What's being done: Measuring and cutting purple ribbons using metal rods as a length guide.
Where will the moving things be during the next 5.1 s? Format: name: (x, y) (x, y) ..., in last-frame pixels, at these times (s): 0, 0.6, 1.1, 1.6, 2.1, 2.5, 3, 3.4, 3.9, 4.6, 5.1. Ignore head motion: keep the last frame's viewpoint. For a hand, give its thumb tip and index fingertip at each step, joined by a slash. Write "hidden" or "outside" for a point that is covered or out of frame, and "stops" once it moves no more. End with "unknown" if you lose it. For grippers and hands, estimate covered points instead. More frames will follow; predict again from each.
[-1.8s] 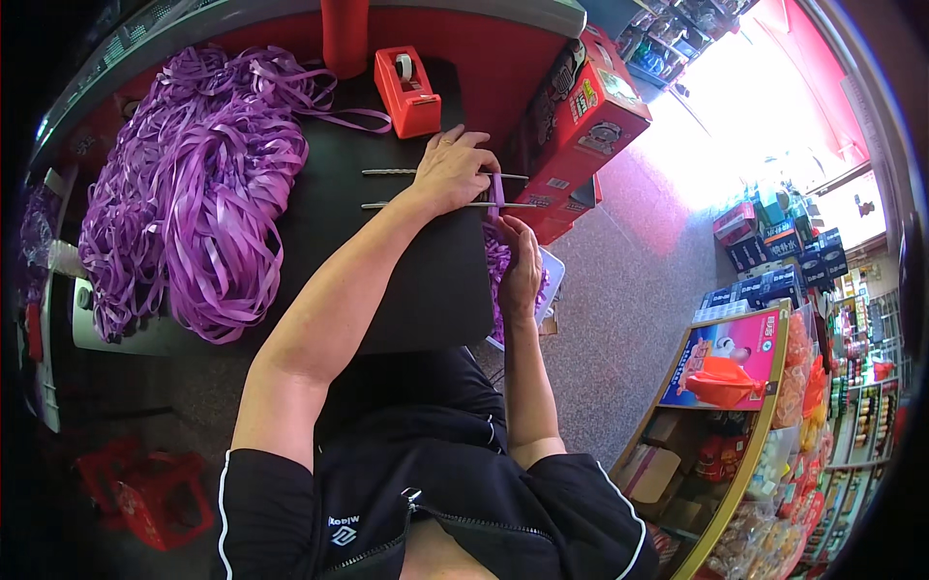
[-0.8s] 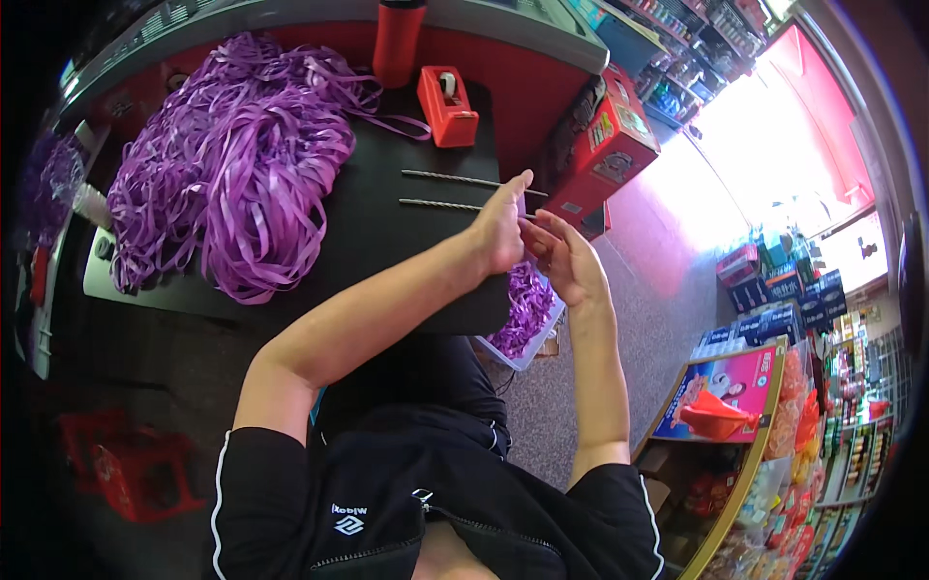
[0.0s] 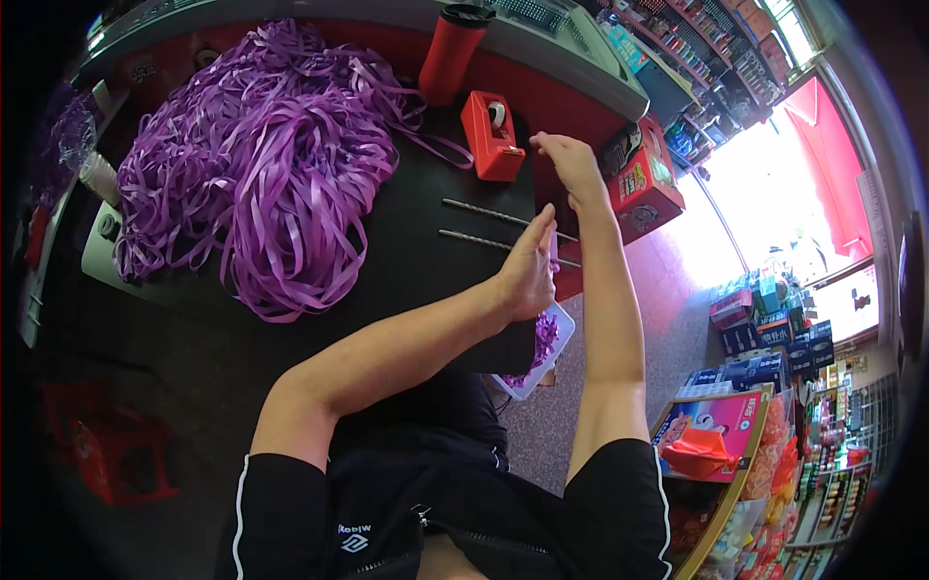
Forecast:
piece of clear tape: hidden hidden hidden (515, 151) (518, 152) (516, 152) (522, 160) (568, 235) (562, 245) (563, 238) (547, 239)
left hand: (546, 206)/(553, 226) (548, 208)/(561, 228) (546, 207)/(557, 228) (548, 207)/(575, 214) (547, 208)/(582, 220) (545, 209)/(584, 226) (543, 206)/(577, 218) (555, 223)/(564, 224) (561, 241)/(560, 245) (546, 227)/(555, 227) (537, 221)/(554, 224)
right hand: (543, 135)/(534, 139) (505, 122)/(505, 135) (530, 135)/(537, 148) (521, 158)/(522, 166) (520, 158)/(521, 168) (519, 158)/(522, 167) (523, 165)/(522, 173) (581, 231)/(576, 235) (573, 250)/(565, 252) (573, 234)/(565, 237) (550, 243)/(551, 247)

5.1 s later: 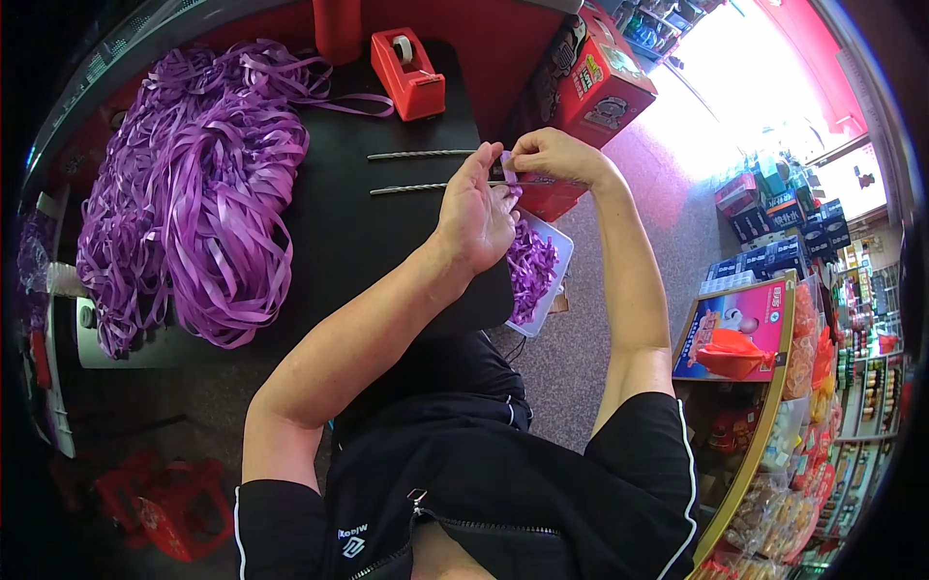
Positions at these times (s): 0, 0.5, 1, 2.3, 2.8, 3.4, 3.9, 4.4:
right hand: (512, 166)/(516, 170) (518, 166)/(530, 162) (499, 173)/(482, 166) (528, 168)/(517, 172) (530, 166)/(520, 172) (520, 167)/(514, 170) (523, 170)/(514, 172) (532, 192)/(516, 191)

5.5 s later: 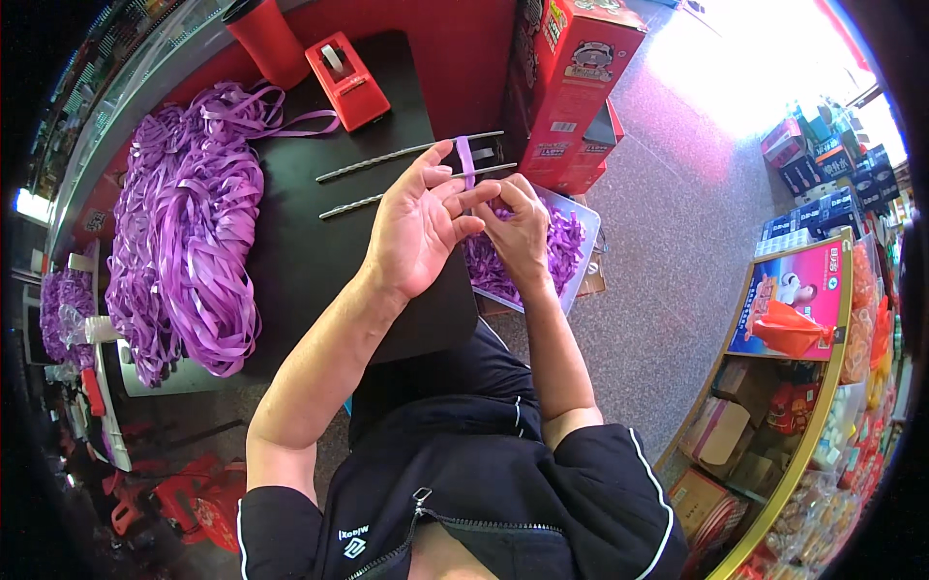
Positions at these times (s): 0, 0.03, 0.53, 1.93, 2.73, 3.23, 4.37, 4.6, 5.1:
purple ribbon: (466, 161) (466, 161) (465, 160) (466, 161) (466, 166) (465, 163) (467, 165) (483, 159) (487, 165)
left hand: (439, 170)/(455, 146) (438, 168)/(456, 146) (422, 152)/(463, 144) (411, 148)/(462, 139) (413, 146)/(449, 136) (417, 146)/(455, 136) (435, 161)/(469, 148) (431, 231)/(425, 179) (407, 300)/(409, 235)
right hand: (476, 204)/(485, 196) (476, 204)/(486, 197) (483, 197)/(488, 189) (468, 161)/(452, 164) (465, 148)/(494, 151) (483, 151)/(496, 152) (486, 138)/(490, 153) (488, 117)/(492, 114) (477, 146)/(475, 137)

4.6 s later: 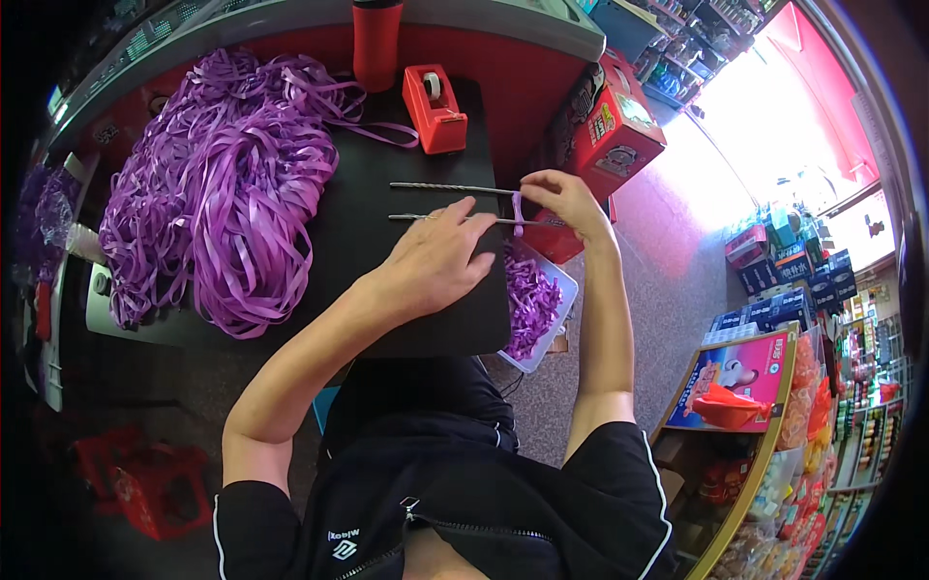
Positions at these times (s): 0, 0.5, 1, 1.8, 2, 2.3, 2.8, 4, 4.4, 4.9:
purple ribbon: hidden hidden hidden hidden hidden hidden (256, 154) (563, 386) (558, 387) (500, 398)
left hand: (489, 257)/(487, 215) (452, 308)/(474, 255) (347, 387)/(349, 371) (322, 371)/(315, 356) (317, 369)/(309, 351) (310, 367)/(300, 350) (300, 366)/(290, 346) (362, 331)/(374, 309) (273, 192)/(264, 191) (540, 373)/(541, 337)
right hand: (534, 181)/(534, 179) (516, 201)/(512, 193) (580, 258)/(576, 255) (354, 123)/(354, 113) (326, 122)/(330, 114) (249, 150)/(245, 137) (255, 147)/(272, 139) (636, 356)/(621, 356) (583, 333)/(574, 328) (533, 372)/(522, 360)

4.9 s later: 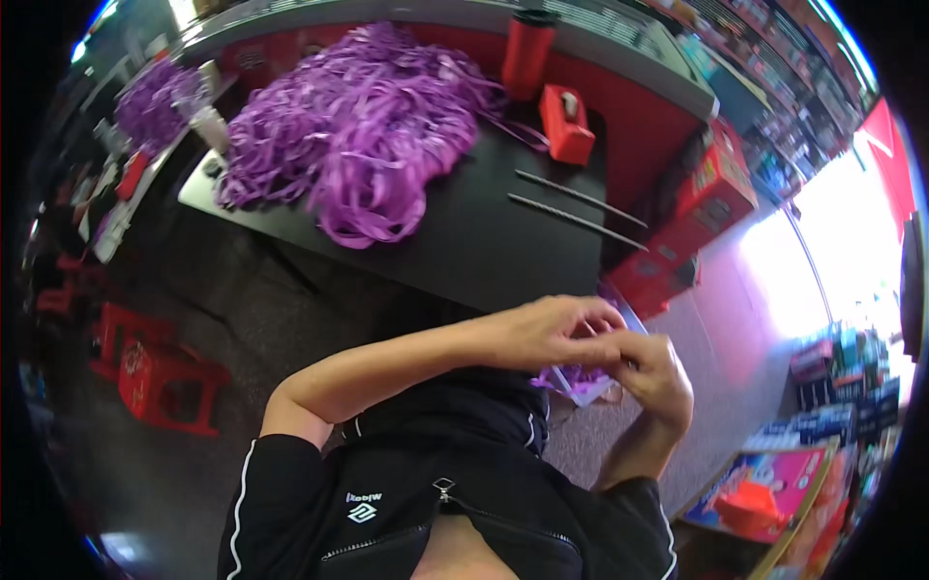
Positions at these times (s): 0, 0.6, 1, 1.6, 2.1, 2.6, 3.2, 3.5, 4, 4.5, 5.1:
purple ribbon: (563, 377) (675, 314) (677, 302) (680, 291) (625, 227) (612, 225) (613, 231) (607, 228) (613, 239) (590, 270) (576, 275)
left hand: (612, 351)/(618, 328) (669, 304)/(666, 301) (679, 289)/(669, 309) (678, 277)/(673, 284) (630, 211)/(623, 210) (619, 209)/(618, 205) (617, 216)/(615, 215) (612, 211)/(614, 210) (617, 215)/(617, 213) (610, 211)/(608, 208) unknown
right hand: (600, 365)/(593, 350) (685, 332)/(683, 313) (693, 306)/(693, 299) (687, 301)/(686, 295) (627, 244)/(622, 236) (615, 233)/(612, 226) (615, 227)/(613, 215) (604, 228)/(599, 223) (599, 262)/(598, 259) (565, 324)/(565, 322) (558, 334)/(550, 330)

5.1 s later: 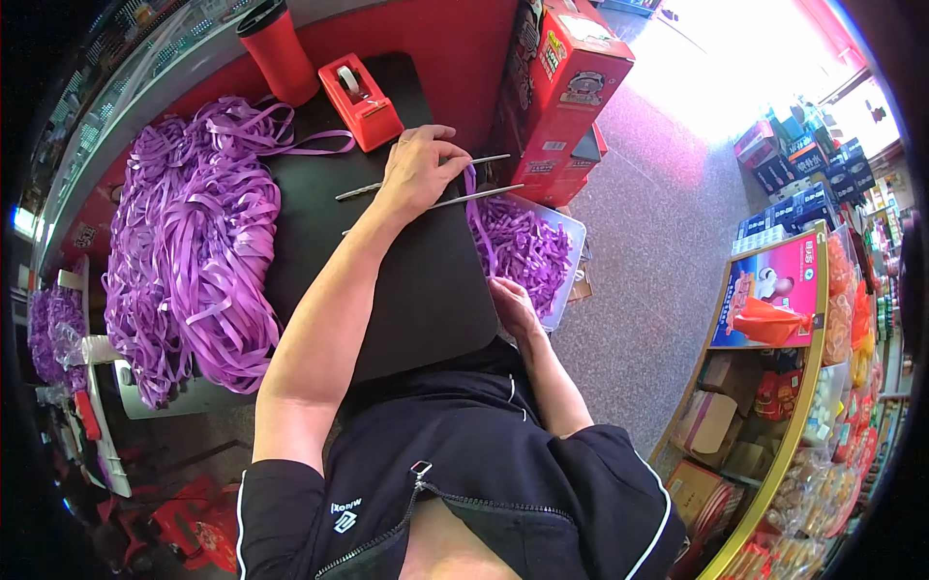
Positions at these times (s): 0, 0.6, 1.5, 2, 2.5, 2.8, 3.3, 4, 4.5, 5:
purple ribbon: (476, 217) (481, 223) (471, 226) (486, 250) (527, 275) (514, 201) (461, 122) (483, 184) (475, 161) (478, 187)
right hand: (491, 284)/(483, 283) (486, 272)/(488, 270) (490, 286)/(494, 280) (513, 340)/(512, 339) (595, 404)/(582, 382) (656, 243)/(578, 207) (454, 19)/(432, 39) (450, 162)/(438, 169) (457, 85)/(443, 80) (455, 138)/(442, 143)

